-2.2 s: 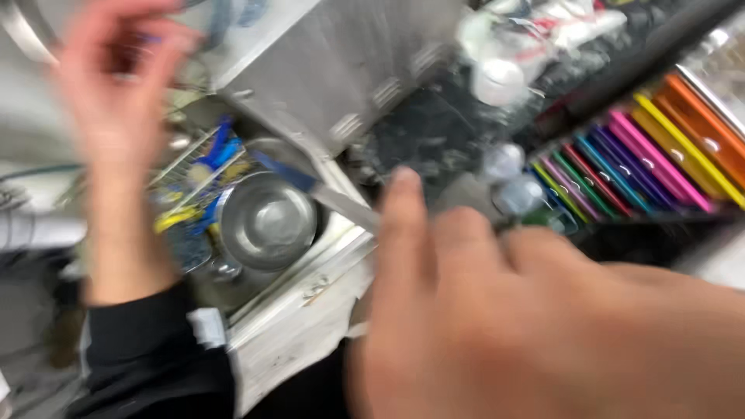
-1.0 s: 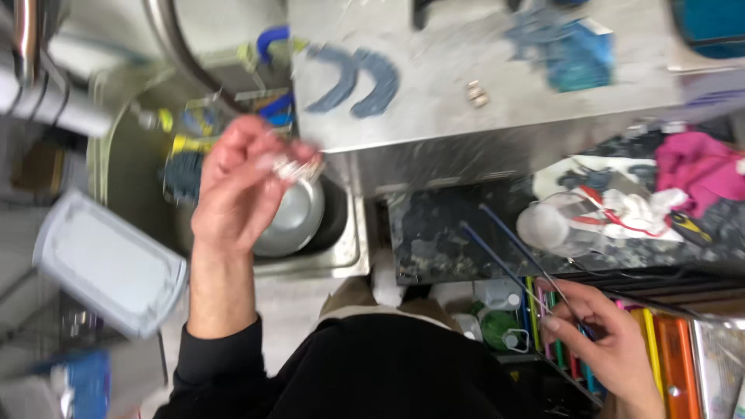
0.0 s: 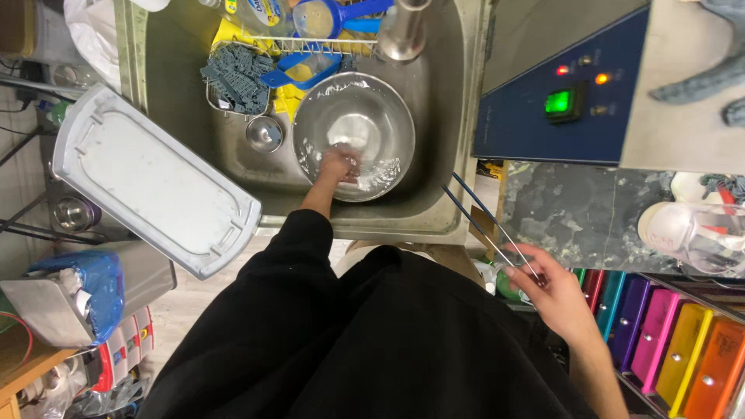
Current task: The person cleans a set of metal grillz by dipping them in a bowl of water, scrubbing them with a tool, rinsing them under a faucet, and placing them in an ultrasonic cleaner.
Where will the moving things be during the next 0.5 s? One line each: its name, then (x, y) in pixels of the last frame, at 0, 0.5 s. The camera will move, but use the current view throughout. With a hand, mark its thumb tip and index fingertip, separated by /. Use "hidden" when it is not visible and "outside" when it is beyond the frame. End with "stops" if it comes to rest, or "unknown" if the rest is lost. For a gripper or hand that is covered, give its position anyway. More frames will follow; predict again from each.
blue-tipped metal tongs: (495, 235) (440, 192)
left hand: (356, 156)/(360, 155) (356, 144)/(360, 126)
right hand: (505, 274)/(506, 245) (459, 224)/(455, 209)

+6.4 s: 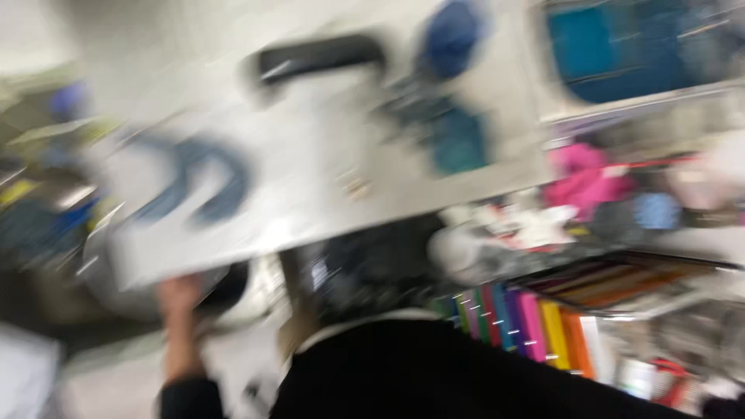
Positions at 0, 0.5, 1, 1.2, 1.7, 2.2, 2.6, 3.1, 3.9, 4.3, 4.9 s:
blue-tipped metal tongs: hidden hidden (206, 253) (199, 258) (200, 259) (197, 248) (190, 250) (197, 254) (190, 254) stops
set of metal grillz: hidden hidden (178, 250) (171, 249) (147, 247) (114, 243) (52, 253) outside outside outside hidden
left hand: (202, 256)/(197, 259) (188, 243)/(190, 241) (192, 253)/(185, 243) (194, 246)/(190, 240) (184, 244)/(182, 244) (98, 244)/(106, 234) (22, 264)/(40, 250) outside outside outside (45, 247)/(44, 239)

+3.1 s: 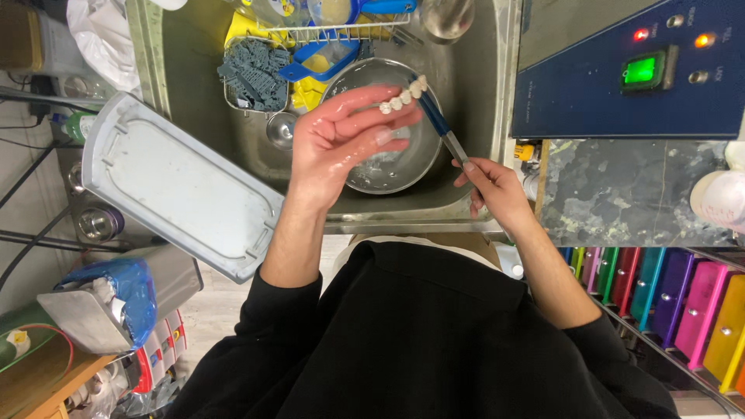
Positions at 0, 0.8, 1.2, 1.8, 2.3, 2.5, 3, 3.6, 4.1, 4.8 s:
blue-tipped metal tongs: (448, 137) (445, 135) (443, 137) (443, 136) (477, 143) (476, 141) (490, 163) (482, 166) (488, 169) (475, 161)
set of metal grillz: (405, 97) (407, 113) (404, 116) hidden hidden hidden hidden hidden hidden hidden
left hand: (390, 135)/(393, 90) (391, 145)/(393, 104) (384, 145)/(389, 108) (378, 89)/(378, 80) (379, 127)/(383, 137) (384, 149)/(379, 148) (391, 114)/(383, 116) (407, 146)/(397, 126) (403, 129)/(395, 118) (406, 147)/(404, 138)
right hand: (468, 165)/(458, 162) (464, 163)/(455, 160) (462, 163)/(454, 161) (464, 165)/(452, 169) (497, 170)/(488, 172) (496, 168)/(487, 171) (512, 189)/(503, 185) (503, 195)/(495, 189) (509, 197)/(503, 191) (497, 189)/(490, 183)

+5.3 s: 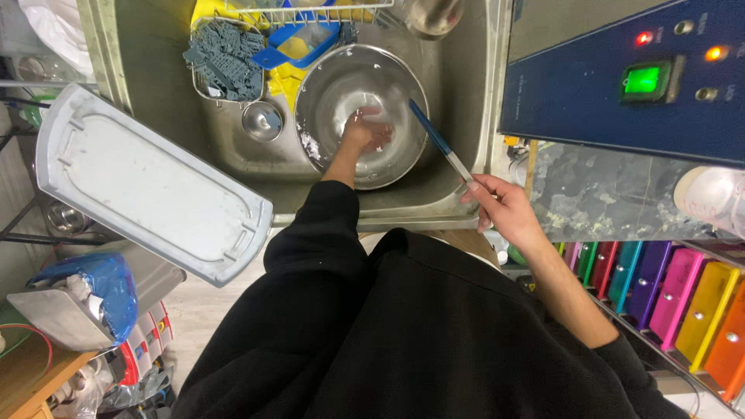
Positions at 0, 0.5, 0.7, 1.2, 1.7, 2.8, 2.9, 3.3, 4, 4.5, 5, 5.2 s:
blue-tipped metal tongs: (449, 155) (433, 154) (435, 155) (436, 144) (431, 146) (438, 150) (440, 147) (444, 146) (453, 133) (465, 103) (474, 56) (481, 44)
set of metal grillz: hidden hidden hidden hidden (367, 103) (379, 97) (379, 98) (396, 112) (424, 86) (454, 43) outside outside
left hand: (383, 120)/(380, 111) (380, 120)/(376, 111) (379, 105)/(381, 102) (376, 104)/(374, 104) (373, 104)/(368, 98) (366, 101)/(370, 90) (369, 102)/(373, 90) (390, 112)/(389, 97) (419, 117)/(433, 109) (455, 83)/(483, 74) (468, 47)/(497, 47) (477, 37)/(506, 38)
right hand: (473, 186)/(464, 178) (453, 185)/(446, 179) (454, 186)/(448, 180) (459, 175)/(453, 168) (454, 177)/(448, 171) (460, 197)/(469, 172) (467, 195)/(476, 171) (473, 186)/(479, 165) (470, 180)/(480, 171) (469, 161)/(479, 156) (466, 126)/(474, 120) (472, 119)/(479, 114)

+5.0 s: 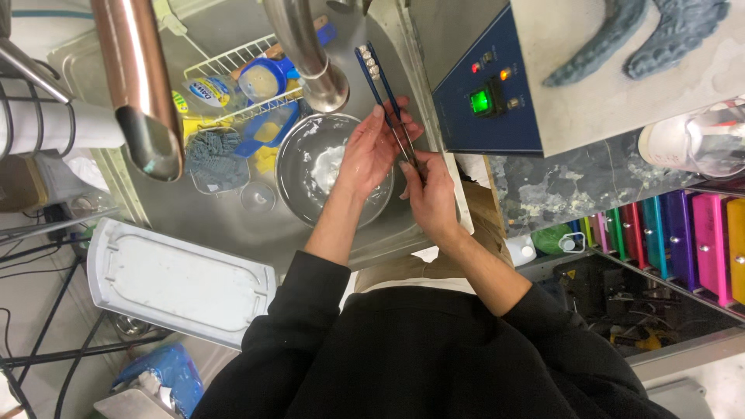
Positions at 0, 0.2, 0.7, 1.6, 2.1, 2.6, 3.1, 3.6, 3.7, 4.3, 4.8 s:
blue-tipped metal tongs: (390, 111) (391, 100) (387, 94) (383, 83) (382, 71) (388, 74) (384, 78) (395, 92) (395, 91) (395, 100) (389, 94)
set of metal grillz: (369, 62) (372, 52) (366, 45) (359, 32) (356, 19) (359, 14) (356, 23) (370, 36) (371, 36) (369, 42) (365, 40)
left hand: (378, 109)/(404, 100) (381, 100)/(407, 91) (378, 95)/(404, 83) (372, 82)/(402, 70) (369, 72)/(400, 54) (366, 61)/(398, 40) (368, 73)/(400, 53) (381, 87)/(412, 70) (381, 89)/(413, 73) (381, 94)/(415, 77) (376, 93)/(407, 75)
right hand: (405, 165)/(411, 158) (407, 159)/(412, 152) (407, 151)/(411, 144) (406, 147)/(412, 137) (408, 140)/(416, 130) (408, 134)/(416, 128) (409, 143)/(416, 140) (416, 154)/(422, 150) (416, 156)/(422, 151) (417, 159)/(426, 150) (410, 155)/(416, 148)

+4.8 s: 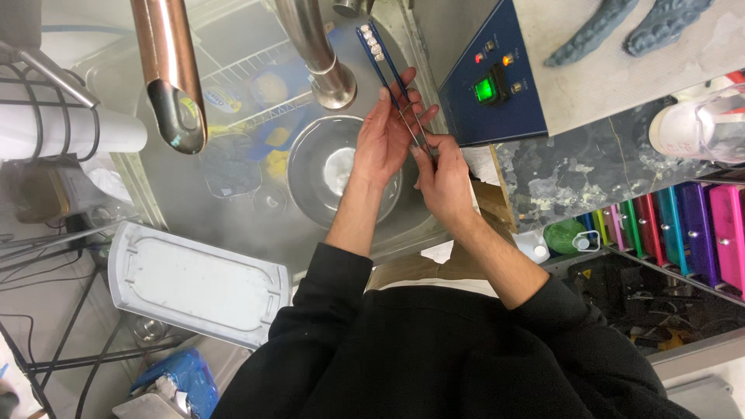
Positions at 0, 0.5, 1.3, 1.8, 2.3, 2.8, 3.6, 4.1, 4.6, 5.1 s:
blue-tipped metal tongs: (396, 93) (432, 167) (490, 214) (568, 171) (532, 199) stops
set of metal grillz: (371, 42) (402, 131) (440, 220) (427, 287) outside outside outside outside outside outside
left hand: (383, 92)/(413, 74) (388, 162)/(405, 145) (430, 224)/(425, 209) (422, 297)/(415, 292) outside outside outside outside outside outside
right hand: (418, 152)/(424, 145) (455, 207)/(461, 193) (526, 220)/(519, 204) (597, 175)/(593, 160) (556, 191)/(557, 159) outside outside outside outside outside

